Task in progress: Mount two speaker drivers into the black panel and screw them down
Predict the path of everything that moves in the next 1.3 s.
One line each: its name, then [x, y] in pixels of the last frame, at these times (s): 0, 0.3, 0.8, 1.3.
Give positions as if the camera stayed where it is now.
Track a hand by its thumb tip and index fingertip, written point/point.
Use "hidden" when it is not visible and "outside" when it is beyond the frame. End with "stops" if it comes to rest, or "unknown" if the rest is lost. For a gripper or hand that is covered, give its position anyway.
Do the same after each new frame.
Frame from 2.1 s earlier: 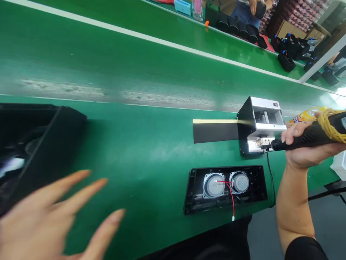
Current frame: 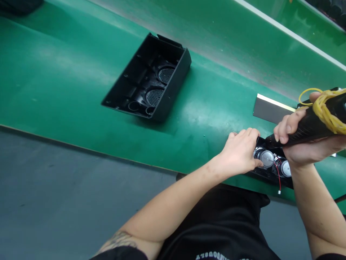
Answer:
black electric screwdriver with yellow cord: [312, 123] [313, 126] [318, 129] outside
left hand: [261, 165]/[258, 141] [261, 165]/[257, 143] [260, 164]/[256, 146] [262, 171]/[266, 137]
right hand: outside/[294, 133] outside/[283, 137] [336, 140]/[278, 145] outside

